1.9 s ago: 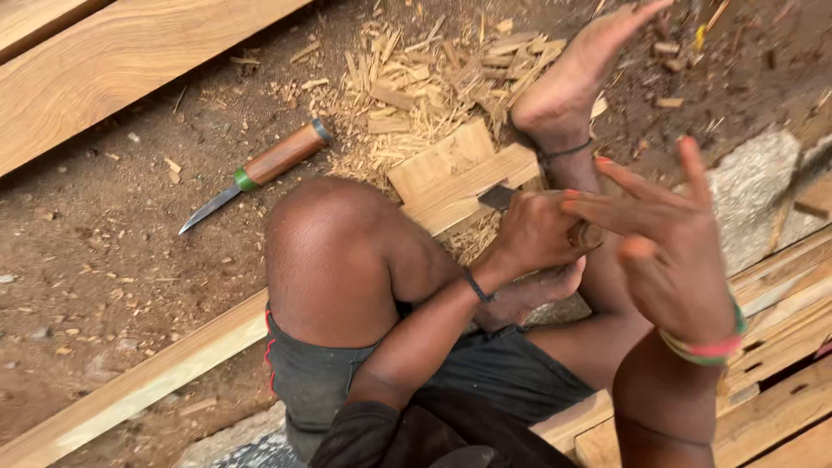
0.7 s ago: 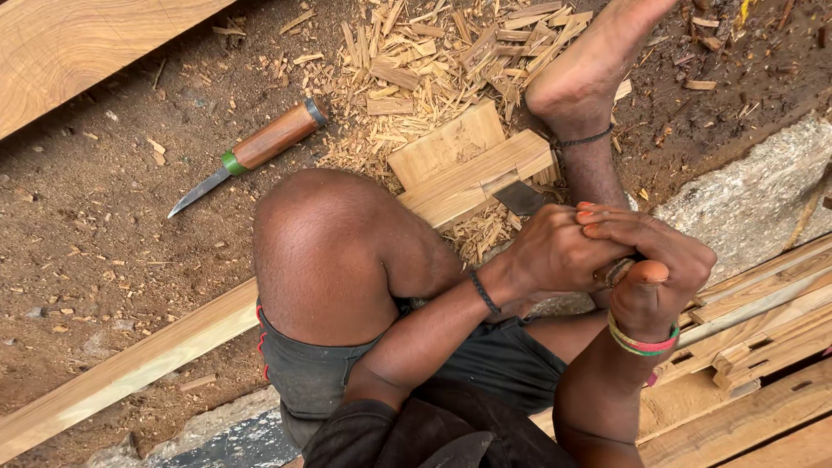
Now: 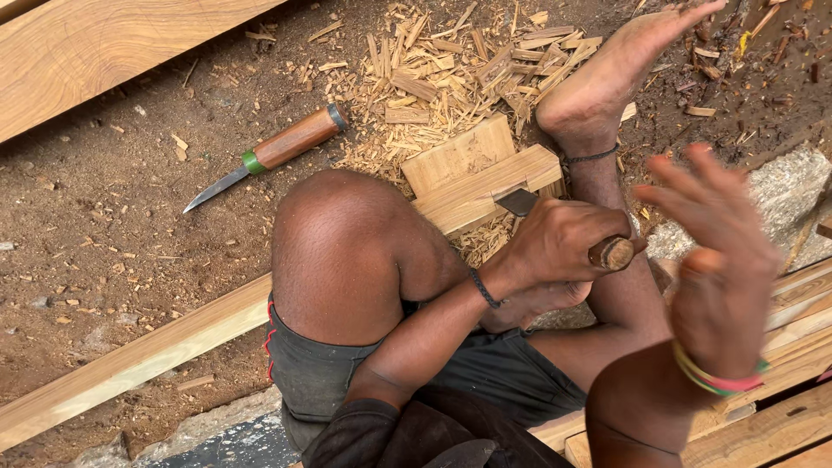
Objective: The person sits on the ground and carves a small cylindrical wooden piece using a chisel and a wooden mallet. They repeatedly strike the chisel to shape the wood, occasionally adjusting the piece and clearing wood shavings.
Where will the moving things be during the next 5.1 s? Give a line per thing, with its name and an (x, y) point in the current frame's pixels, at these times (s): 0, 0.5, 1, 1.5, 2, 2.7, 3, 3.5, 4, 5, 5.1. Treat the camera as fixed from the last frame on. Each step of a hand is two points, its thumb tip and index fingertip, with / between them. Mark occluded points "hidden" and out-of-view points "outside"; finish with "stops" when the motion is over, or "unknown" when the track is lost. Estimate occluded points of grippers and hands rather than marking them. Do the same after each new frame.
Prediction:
wide flat chisel with light wooden handle: (562, 226) (562, 218) (547, 205) hidden hidden hidden (694, 291) (539, 10) outside stops
narrow chisel with reddish handle and green ferrule: (266, 155) (266, 155) (266, 155) (266, 155) (266, 155) (266, 155) (266, 155) (266, 155) (200, 76) (554, 195) (554, 211)
left hand: (631, 252)/(620, 236) (623, 246)/(608, 226) (585, 228)/(577, 200) (580, 184)/(578, 155) (582, 237)/(608, 195) (531, 160)/(545, 131) (639, 226)/(612, 199) outside (223, 83)/(174, 58) (595, 136)/(564, 123) (603, 157)/(572, 134)
right hand: (703, 259)/(646, 189) (624, 217)/(584, 187) (533, 201)/(533, 177) (524, 179)/(553, 164) (524, 162)/(539, 139) (548, 141)/(519, 120) (707, 257)/(688, 145) (504, 31)/(520, 34) (681, 178)/(683, 161) (609, 317)/(605, 317) (611, 316)/(612, 319)

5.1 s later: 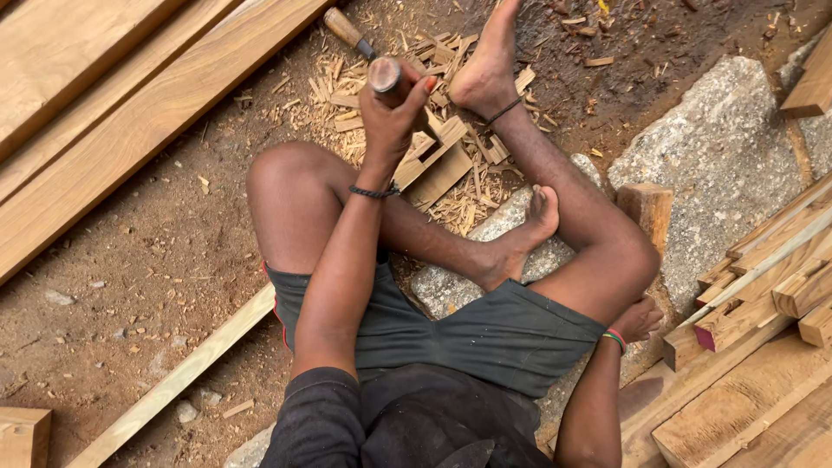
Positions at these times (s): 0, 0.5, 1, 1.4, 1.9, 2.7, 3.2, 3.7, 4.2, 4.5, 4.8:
narrow chisel with reddish handle and green ferrule: (400, 99) (430, 93) (448, 119) (431, 83) (422, 75) (457, 101) (467, 115) (449, 100) (451, 118) (452, 128) hidden
wooden mallet: (649, 221) (649, 221) (649, 221) (649, 221) (658, 214) (797, 279) (668, 126) (762, 177) (567, 160) (613, 139) (576, 160)
left hand: (435, 79)/(420, 80) (465, 75)/(444, 61) (481, 144)/(471, 123) (465, 76)/(446, 69) (455, 58)/(435, 51) (500, 101)/(482, 79) (506, 124)/(497, 95) (489, 94)/(473, 73) (500, 137)/(489, 100) (488, 129)/(473, 91) (499, 144)/(478, 87)
right hand: (639, 288)/(643, 293) (623, 281)/(643, 291) (618, 279)/(640, 286) (622, 275)/(631, 286) (625, 275)/(633, 286) outside (657, 218)/(685, 224) (670, 234)/(697, 238) (619, 195)/(652, 204) (619, 210)/(663, 217) (621, 207)/(662, 219)

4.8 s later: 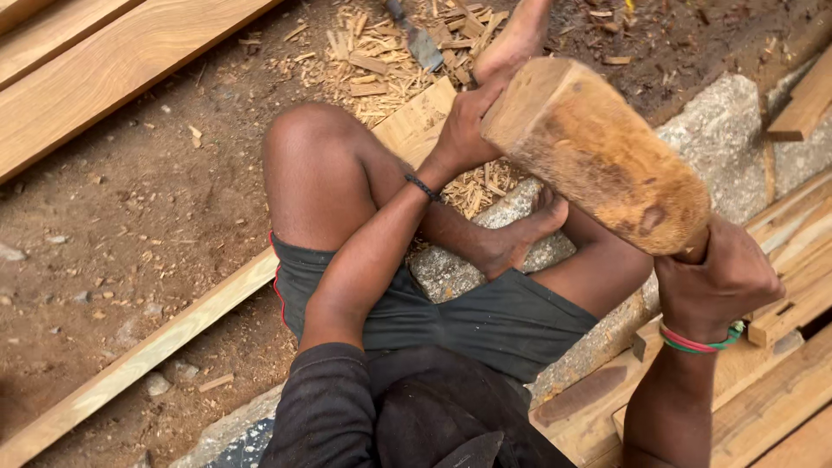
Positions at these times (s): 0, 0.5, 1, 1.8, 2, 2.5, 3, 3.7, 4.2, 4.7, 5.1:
narrow chisel with reddish handle and green ferrule: hidden hidden hidden hidden hidden (507, 102) (443, 76) (451, 77) (455, 97) (490, 95) (493, 94)
wooden mallet: (606, 166) (588, 142) (574, 145) (603, 166) (568, 174) (572, 201) (616, 231) (597, 226) (597, 221) (589, 220) (574, 223)
left hand: (534, 141)/(521, 77) (532, 138)/(521, 78) (527, 138)/(522, 95) (539, 156)/(540, 111) (529, 165)/(528, 105) (528, 131)/(534, 80) (467, 73)/(448, 19) (481, 52)/(471, 30) (510, 123)/(485, 80) (534, 125)/(518, 84) (535, 123)/(520, 83)
right hand: (658, 225)/(698, 241) (636, 215)/(677, 223) (629, 213)/(657, 211) (611, 237)/(651, 248) (601, 232)/(637, 247) (571, 271)/(596, 275) (571, 287)/(576, 293) (562, 286)/(568, 300) (564, 283)/(569, 295) (559, 280)/(566, 290) (551, 283)/(561, 291)

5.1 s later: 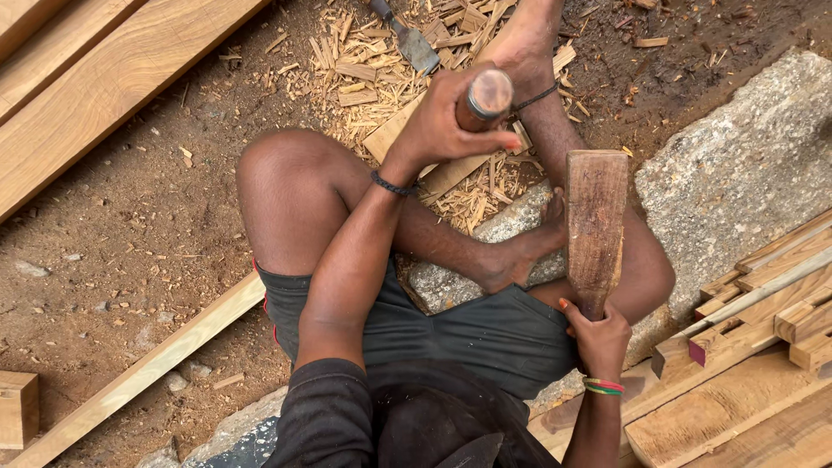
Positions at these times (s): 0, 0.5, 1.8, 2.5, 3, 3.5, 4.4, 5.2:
narrow chisel with reddish handle and green ferrule: (474, 110) (487, 114) (477, 131) (470, 33) (174, 127) (199, 177) stops
wooden mallet: (595, 238) (644, 238) (643, 236) (636, 314) (605, 329) (616, 324) (642, 314) (642, 314)
long narrow wooden plank with mortise slots: (241, 299) (241, 299) (241, 299) (241, 299) (241, 299) (247, 265) outside (95, 358)
left hand: (518, 146)/(503, 100) (521, 149)/(509, 112) (503, 158)/(497, 133) (506, 62)/(495, 14) (216, 113)/(177, 85) (262, 268)/(226, 237) outside outside
right hand: (564, 303)/(577, 311) (582, 301)/(596, 306) (617, 302)/(659, 307) (582, 336)/(593, 350) (573, 330)/(595, 339) (674, 297)/(679, 301) (630, 243)/(637, 197) (423, 151)/(417, 110)

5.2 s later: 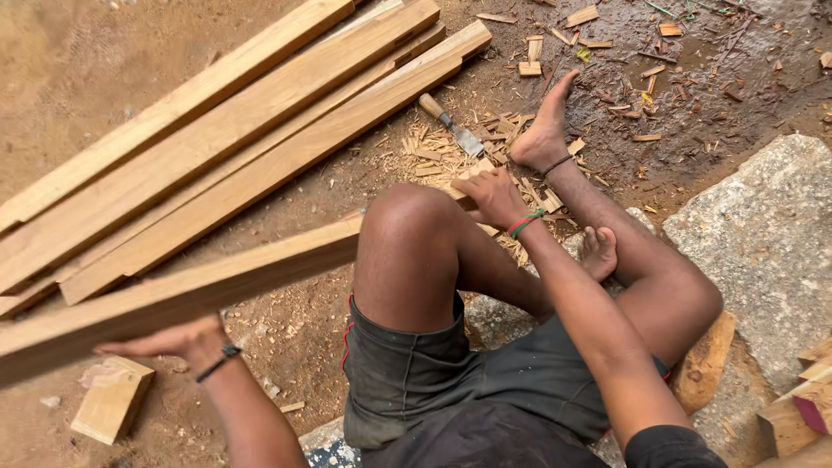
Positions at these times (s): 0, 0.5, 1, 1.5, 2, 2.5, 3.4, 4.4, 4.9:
narrow chisel with reddish handle and green ferrule: (315, 232) (315, 232) (315, 232) (315, 232) (315, 232) (315, 232) (315, 232) (266, 231) (397, 119)
wooden mallet: (702, 367) (702, 367) (702, 367) (702, 367) (702, 367) (702, 367) (702, 367) (702, 367) (681, 399)
long narrow wooden plank with mortise slots: (247, 272) (283, 342) (289, 326) (294, 342) (306, 320) (302, 322) (315, 313) (316, 334) (316, 334)
left hand: (104, 359)/(102, 314) (270, 365)/(287, 357) (335, 318)/(318, 295) (322, 325)/(321, 309) (325, 318)/(324, 306) (322, 317)/(321, 304) (327, 233)/(315, 222) (282, 238)/(269, 224) (435, 124)/(423, 105)
right hand: (458, 210)/(453, 181) (470, 207)/(462, 202) (477, 224)/(473, 197) (489, 214)/(497, 198) (462, 208)/(464, 208) (472, 210)/(473, 210) (478, 239)/(470, 218) (736, 399)/(737, 404) (671, 418)/(690, 437)

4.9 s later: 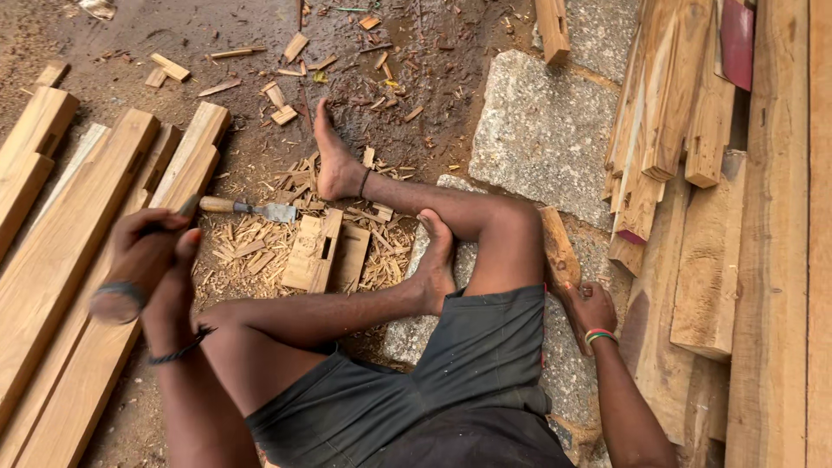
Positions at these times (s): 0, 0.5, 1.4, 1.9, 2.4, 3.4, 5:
narrow chisel with reddish handle and green ferrule: (151, 256) (285, 215) (292, 219) (293, 224) (319, 229) (322, 227) (324, 210)
left hand: (197, 233)/(167, 226) (313, 212)/(306, 215) (312, 220)/(291, 205) (329, 220)/(307, 213) (357, 227)/(333, 216) (358, 228)/(335, 216) (353, 211)/(340, 200)
right hand: (565, 284)/(584, 285) (550, 298)/(577, 290) (566, 294)/(588, 294) (561, 302)/(583, 301) (562, 302)/(589, 301) (562, 298)/(586, 300) (576, 147)/(592, 137)

